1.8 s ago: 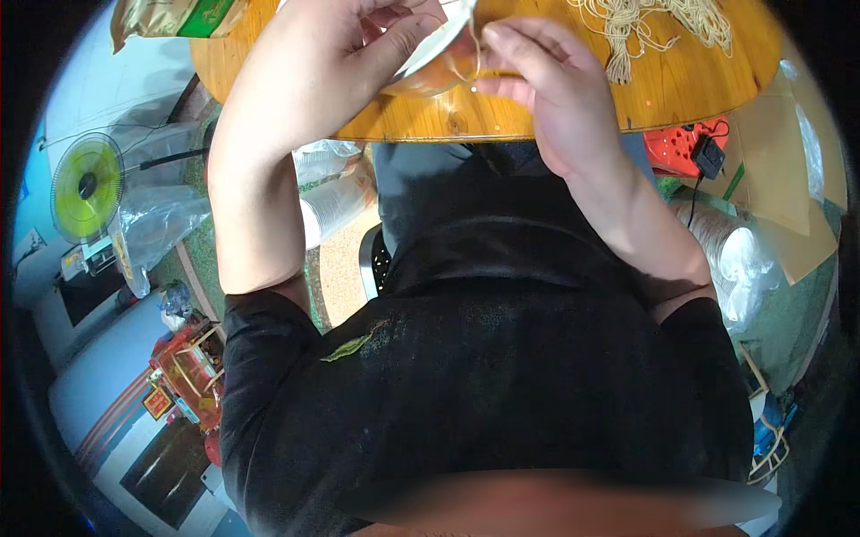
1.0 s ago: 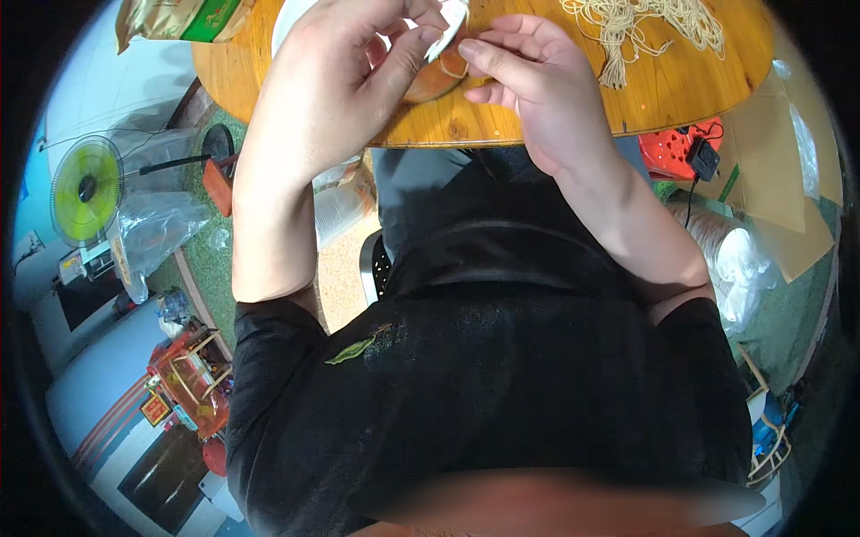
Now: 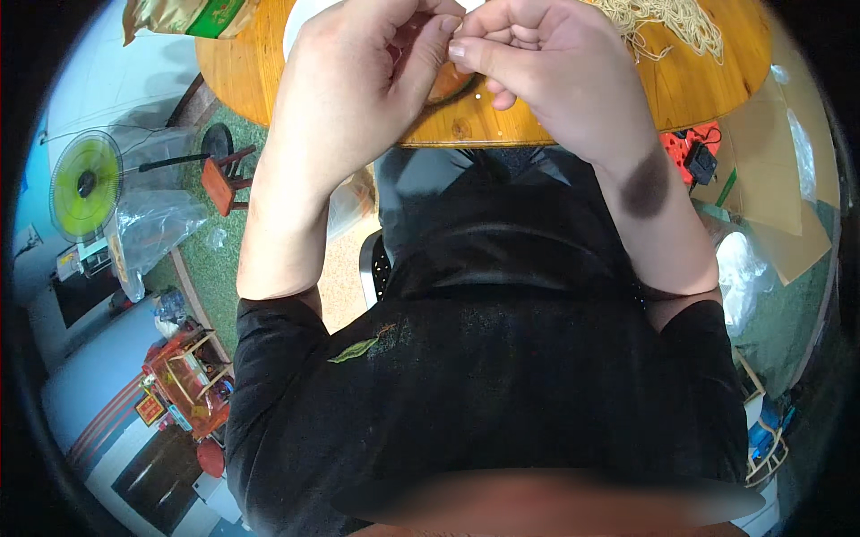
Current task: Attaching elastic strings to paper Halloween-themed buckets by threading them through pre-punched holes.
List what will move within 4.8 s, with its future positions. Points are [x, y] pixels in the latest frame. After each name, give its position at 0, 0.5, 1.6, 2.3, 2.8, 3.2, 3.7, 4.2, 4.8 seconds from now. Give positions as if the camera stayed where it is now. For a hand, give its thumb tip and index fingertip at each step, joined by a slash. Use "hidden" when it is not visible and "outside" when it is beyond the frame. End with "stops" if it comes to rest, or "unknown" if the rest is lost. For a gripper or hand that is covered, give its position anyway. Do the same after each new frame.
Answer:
beige elastic string: [456, 40] [467, 28] [473, 38] [464, 43] [445, 46] [464, 22] [483, 43] [501, 85] [513, 87]
left hand: [449, 30]/[447, 27] [452, 34]/outside [441, 42]/[447, 58] [454, 36]/[442, 43] [427, 11]/[417, 15] outside [547, 5]/outside [504, 82]/[533, 65] [512, 79]/[527, 61]
right hand: [461, 48]/[458, 51] [475, 33]/[465, 48] [499, 48]/[500, 44] [490, 52]/[471, 44] [477, 90]/[481, 83] [483, 33]/[475, 45] [490, 68]/[474, 72] [532, 87]/[515, 74] [523, 89]/[529, 86]

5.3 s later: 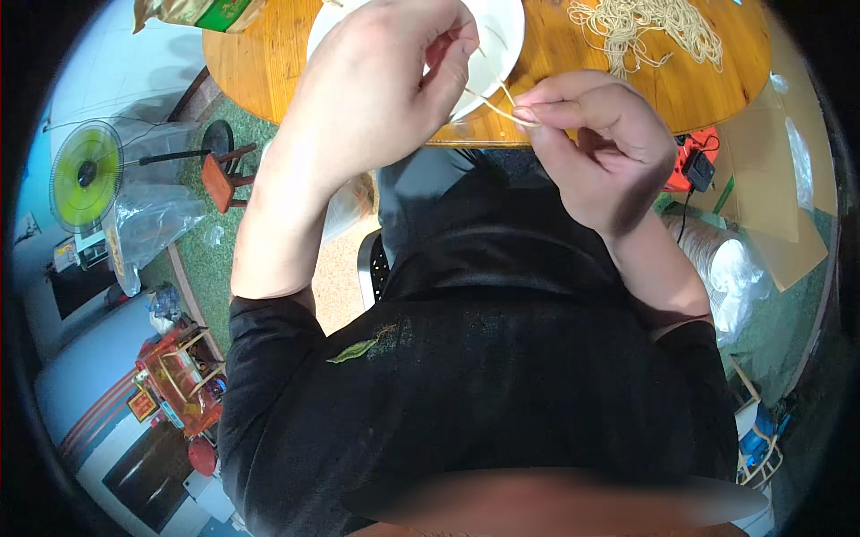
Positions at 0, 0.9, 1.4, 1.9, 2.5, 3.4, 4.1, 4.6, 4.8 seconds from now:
orange Halloween paper bucket: [470, 56] outside hidden hidden hidden hidden hidden hidden hidden
beige elastic string: [503, 107] [388, 57] hidden hidden hidden hidden hidden hidden hidden
orange Halloween paper bucket: hidden hidden hidden hidden hidden hidden outside [435, 3] outside
left hand: [465, 52]/[466, 42] [436, 1]/outside [470, 68]/[438, 15] [474, 64]/[459, 41] [473, 64]/[459, 41] [467, 60]/[453, 41] [422, 120]/[340, 108] [432, 88]/[435, 63] [428, 73]/[432, 47]
right hand: [525, 128]/[538, 119] [575, 152]/[662, 20] unknown

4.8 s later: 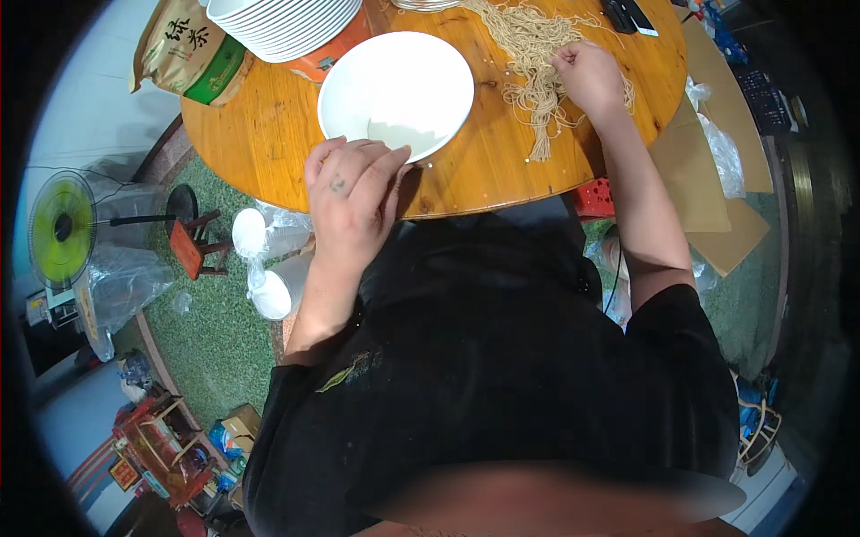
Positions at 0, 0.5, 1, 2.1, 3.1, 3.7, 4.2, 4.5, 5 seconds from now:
orange Halloween paper bucket: [396, 98] [397, 105] [397, 105] [397, 105] [382, 90] [430, 159] [434, 154] stops
beige elastic string: [554, 64] [512, 157] [494, 185] [457, 215] [546, 202] [481, 133] [490, 120] [492, 104] [495, 102]
left hand: [399, 171]/[404, 154] [486, 235]/[479, 190] [464, 225]/[472, 200] [372, 206]/[376, 204] [477, 123]/[450, 88] [401, 145]/[399, 123] [407, 189]/[402, 148] [400, 172]/[383, 141] [383, 168]/[369, 121]
right hand: [551, 60]/[563, 58] [524, 151]/[512, 146] [471, 231]/[469, 221] [519, 209]/[523, 188] [552, 116]/[543, 115] [491, 135]/[483, 128] [495, 126]/[488, 119] [499, 111]/[491, 107] [505, 103]/[497, 104]

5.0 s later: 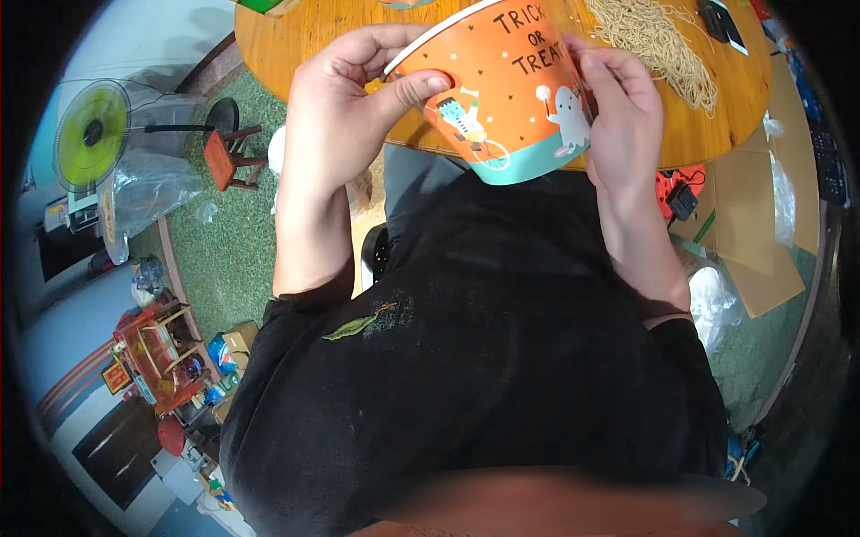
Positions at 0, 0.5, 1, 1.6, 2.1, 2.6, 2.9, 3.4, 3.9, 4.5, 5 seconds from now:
orange Halloween paper bucket: [500, 89] [504, 80] [495, 84] [497, 79] [486, 69] [471, 49] [469, 46] [472, 46] [470, 49] [494, 72] [498, 70]
beige elastic string: [580, 54] [584, 59] [568, 58] [575, 59] [567, 58] [574, 72] [580, 76] [572, 77] [566, 71] [535, 101] [536, 132]
left hand: [445, 86]/[438, 35] [477, 104]/[474, 40] [479, 103]/[471, 63] [491, 93]/[470, 86] [513, 109]/[498, 86] [526, 113]/[516, 80] [514, 108]/[507, 82] [504, 106]/[502, 88] [502, 104]/[491, 84] [524, 110]/[540, 78] [549, 143]/[557, 132]
right hand: [592, 57]/[582, 56] [593, 70]/[588, 65] [571, 64]/[570, 64] [583, 66]/[578, 62] [570, 61]/[568, 58] [557, 68]/[555, 63] [572, 70]/[573, 70] [564, 73]/[566, 72] [561, 70]/[565, 67] [545, 107]/[532, 107] [541, 133]/[528, 132]

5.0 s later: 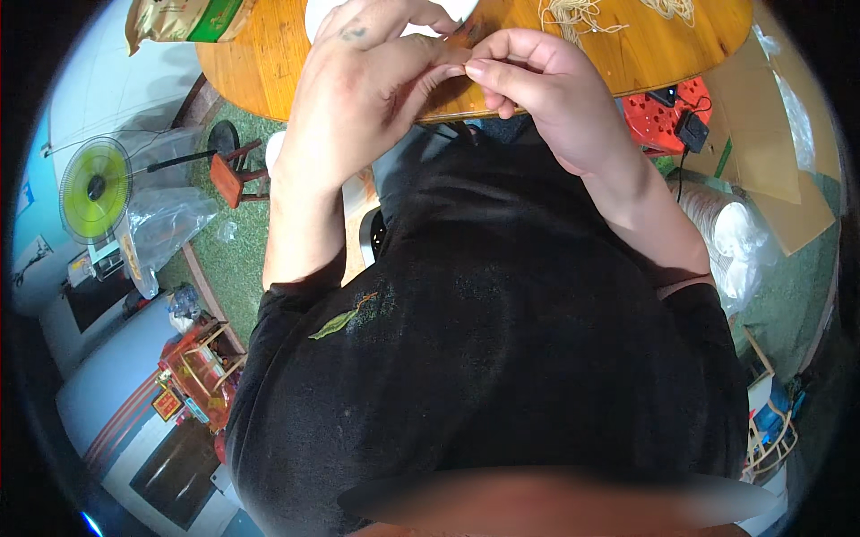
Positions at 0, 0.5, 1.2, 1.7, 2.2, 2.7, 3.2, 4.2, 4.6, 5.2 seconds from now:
orange Halloween paper bucket: [410, 20] [417, 33] [426, 39] [430, 43] [427, 46] [425, 42] [419, 34] [413, 10] stops
beige elastic string: [460, 67] [470, 45] [459, 40] [457, 39] [451, 40] [454, 41] [445, 44] [451, 36] [448, 41] [474, 51]
left hand: [470, 73]/[466, 56] [439, 55]/[447, 6] [422, 28]/[441, 13] [421, 38]/[443, 19] [424, 41]/[446, 25] [440, 40]/[443, 40] [435, 39]/[455, 30] [437, 23]/[440, 17] [433, 33]/[434, 13] [428, 32]/[438, 24]
right hand: [473, 68]/[462, 72] [484, 51]/[479, 51] [468, 50]/[464, 53] [465, 48]/[463, 54] [457, 50]/[455, 56] [457, 47]/[459, 49] [449, 52]/[452, 56] [452, 48]/[450, 50] [449, 53]/[448, 55] [518, 56]/[505, 43]

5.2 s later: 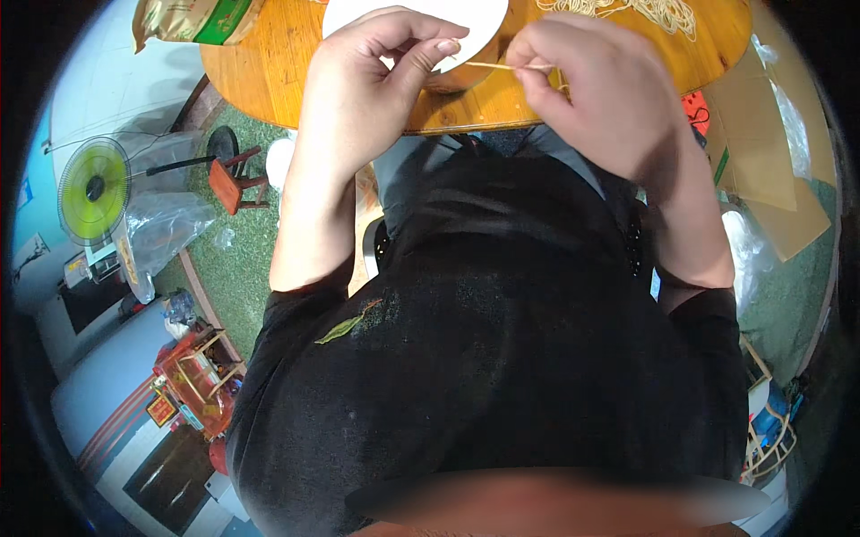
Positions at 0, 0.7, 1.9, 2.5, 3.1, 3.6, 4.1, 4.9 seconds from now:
beige elastic string: [492, 66] [467, 42] [483, 36] [500, 36] [516, 27] [492, 28] [470, 33] [498, 51]
left hand: [447, 45]/[456, 37] [466, 46]/[461, 36] [475, 44]/[474, 38] [491, 52]/[487, 31] [494, 46]/[498, 34] [471, 25]/[472, 20] [427, 12]/[425, 21] [478, 45]/[488, 43]
right hand: [534, 73]/[523, 59] [490, 42]/[506, 27] [496, 48]/[493, 33] [505, 54]/[501, 51] [530, 48]/[532, 52] [521, 33]/[522, 25] [523, 50]/[526, 47] [511, 28]/[504, 18]

